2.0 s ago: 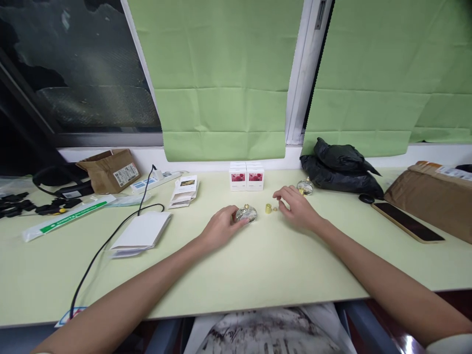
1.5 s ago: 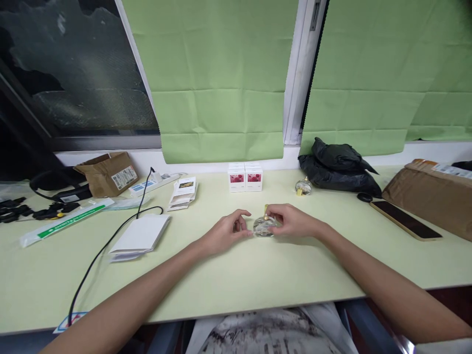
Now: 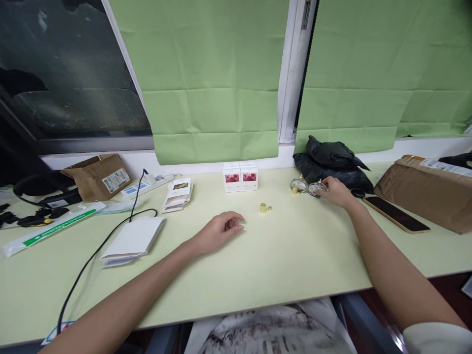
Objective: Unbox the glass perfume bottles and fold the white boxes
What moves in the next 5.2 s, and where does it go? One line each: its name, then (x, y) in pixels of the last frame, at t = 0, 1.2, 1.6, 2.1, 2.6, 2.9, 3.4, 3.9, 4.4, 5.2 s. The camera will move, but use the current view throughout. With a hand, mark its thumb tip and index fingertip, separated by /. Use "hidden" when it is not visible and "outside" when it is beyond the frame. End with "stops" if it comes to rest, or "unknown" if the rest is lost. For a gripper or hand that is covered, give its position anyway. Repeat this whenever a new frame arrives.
gold bottle cap: (263, 207) (263, 207) (263, 207) (299, 193) (306, 194) (312, 195) stops
tiny gold spray nozzle: (270, 207) (312, 196) (316, 198) stops
white perfume box with pink flower picture: (232, 181) (232, 181) (232, 181) (232, 181) (232, 181) (232, 181) (237, 193) (244, 211) (246, 219) (246, 221)
left hand: (243, 226)/(244, 223) (242, 227)/(243, 225) (242, 227)/(243, 225) (242, 227)/(243, 226) (239, 221)/(240, 217) (226, 190)/(214, 182) unknown
right hand: (316, 189)/(324, 185) (318, 197)/(314, 199) (271, 208)/(265, 193) (302, 197)/(300, 196) (297, 190)/(295, 187) (279, 201)/(275, 195) (281, 201)/(277, 194) (264, 207)/(260, 201) (254, 214)/(249, 211) (255, 218)/(249, 214)

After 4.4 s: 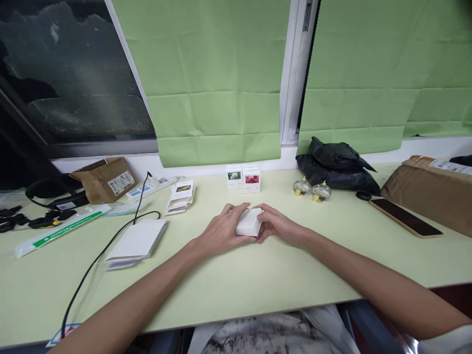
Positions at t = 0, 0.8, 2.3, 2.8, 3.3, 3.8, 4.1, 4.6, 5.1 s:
white perfume box with pink flower picture: (249, 222) (248, 224) (242, 216) (242, 217) (244, 218) (239, 215) (231, 215) (220, 200) (230, 204)
plain white cardboard box liner: hidden hidden hidden hidden (258, 217) (257, 212) (263, 212) (269, 212) (270, 210)
left hand: (253, 240)/(252, 207) (258, 243)/(252, 213) (253, 232)/(243, 205) (253, 234)/(244, 206) (254, 236)/(246, 206) (249, 230)/(240, 205) (240, 229)/(232, 208) (213, 189)/(226, 195) (239, 211)/(244, 203)
right hand: (256, 216)/(251, 214) (257, 221)/(251, 216) (257, 216)/(265, 226) (255, 220)/(257, 220) (259, 218)/(259, 220) (264, 210)/(270, 209) (275, 209)/(276, 205) (284, 201)/(283, 200) (254, 220)/(251, 224)

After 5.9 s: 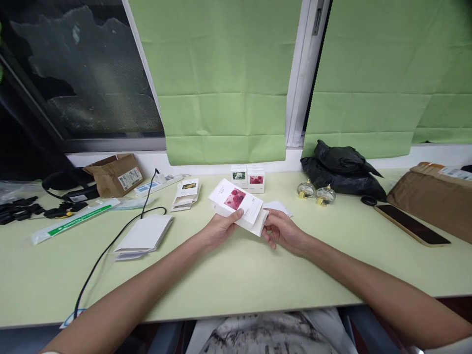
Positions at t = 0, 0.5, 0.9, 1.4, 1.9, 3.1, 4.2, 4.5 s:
white perfume box with pink flower picture: (237, 205) (238, 204) (242, 206) (243, 209) (252, 213) (258, 224) (251, 207) (198, 172)
left hand: (244, 210)/(248, 201) (242, 205)/(245, 198) (242, 205)/(247, 200) (242, 203)/(247, 204) (243, 212)/(249, 211) (246, 216)/(254, 214) (244, 210)/(245, 204) (195, 173)/(188, 177)
right hand: (261, 222)/(258, 219) (263, 214)/(264, 209) (262, 213)/(259, 211) (256, 222)/(255, 218) (265, 212)/(260, 208) (269, 210)/(266, 219) (262, 218)/(257, 217) (268, 208)/(262, 210)

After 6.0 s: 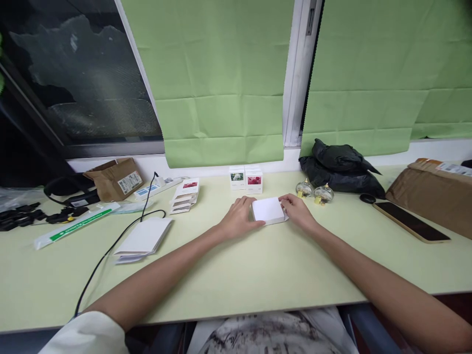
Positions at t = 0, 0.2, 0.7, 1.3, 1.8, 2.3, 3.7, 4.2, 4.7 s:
plain white cardboard box liner: (268, 210) (269, 218) (271, 235) (240, 213) (244, 218) (251, 211) (204, 213) (148, 234) (162, 234)
round glass perfume bottle with pink label: hidden hidden (259, 213) (280, 201) (280, 203) stops
left hand: (264, 223)/(259, 205) (257, 229)/(262, 210) (259, 246)/(262, 238) (237, 208)/(236, 209) (238, 213)/(235, 209) (246, 217)/(239, 206) (204, 210)/(203, 206) (145, 228)/(135, 227) (165, 230)/(152, 221)
right hand: (282, 201)/(278, 202) (278, 200)/(275, 203) (261, 227)/(260, 210) (277, 207)/(282, 201) (276, 208)/(283, 196) (260, 213)/(258, 212) (255, 226)/(254, 223) (257, 221)/(255, 225) (258, 221)/(255, 226)

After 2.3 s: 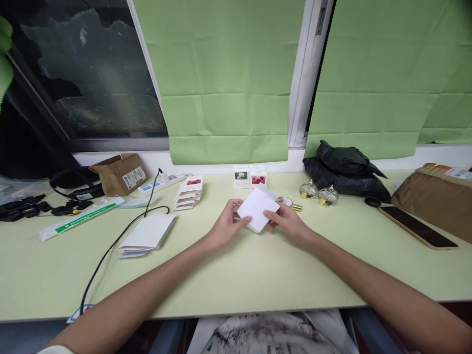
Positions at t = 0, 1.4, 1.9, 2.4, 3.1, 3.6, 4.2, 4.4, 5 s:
plain white cardboard box liner: (257, 209) (211, 210) (152, 230) (166, 231) (161, 230) (146, 232) stops
round glass perfume bottle with pink label: (285, 203) (285, 203) (285, 203) (285, 203) (285, 203) (285, 203) (275, 206) (260, 219) (257, 228)
gold bottle cap: (298, 207) (298, 207) (298, 207) (298, 207) (298, 207) hidden hidden hidden (258, 213)
left hand: (251, 216)/(243, 205) (209, 207)/(208, 203) (150, 224)/(139, 222) (169, 227)/(156, 217) (168, 235)/(152, 221) (206, 215)/(201, 201) (252, 220)/(249, 207) (256, 222)/(252, 203) (262, 230)/(256, 224)
right hand: (265, 212)/(262, 212) (260, 225)/(258, 222) (262, 220)/(259, 224) (262, 221)/(259, 225) (262, 221)/(259, 226) (275, 206)/(274, 206) (272, 214)/(276, 202) (265, 230)/(256, 211) (261, 219)/(259, 216)

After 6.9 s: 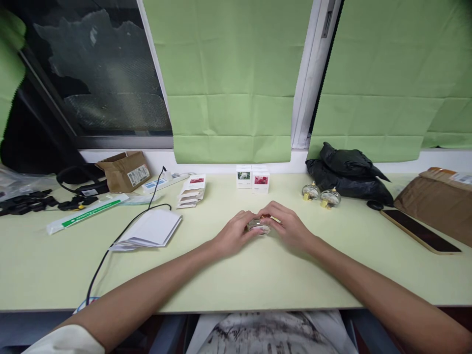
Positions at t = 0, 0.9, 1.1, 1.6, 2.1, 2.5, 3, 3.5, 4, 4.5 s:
round glass perfume bottle with pink label: (259, 226) (260, 227) (259, 227) (255, 220) (255, 219) (259, 221) (305, 191) stops
tiny gold spray nozzle: (261, 215) (273, 202) (277, 199) (286, 207) (294, 207) (294, 209) (294, 209) (294, 209) (294, 209) (297, 206)
left hand: (264, 229)/(262, 225) (264, 231)/(265, 224) (264, 229)/(264, 222) (259, 221)/(257, 218) (258, 221)/(257, 216) (259, 230)/(247, 231) (252, 215)/(253, 219) stops
right hand: (265, 219)/(258, 219) (280, 205)/(271, 206) (283, 201)/(276, 199) (289, 211)/(286, 212) (296, 208)/(291, 205) (262, 225)/(258, 215) (307, 191)/(306, 187) (307, 194)/(309, 191) (307, 193)/(311, 188) (299, 208)/(299, 209)

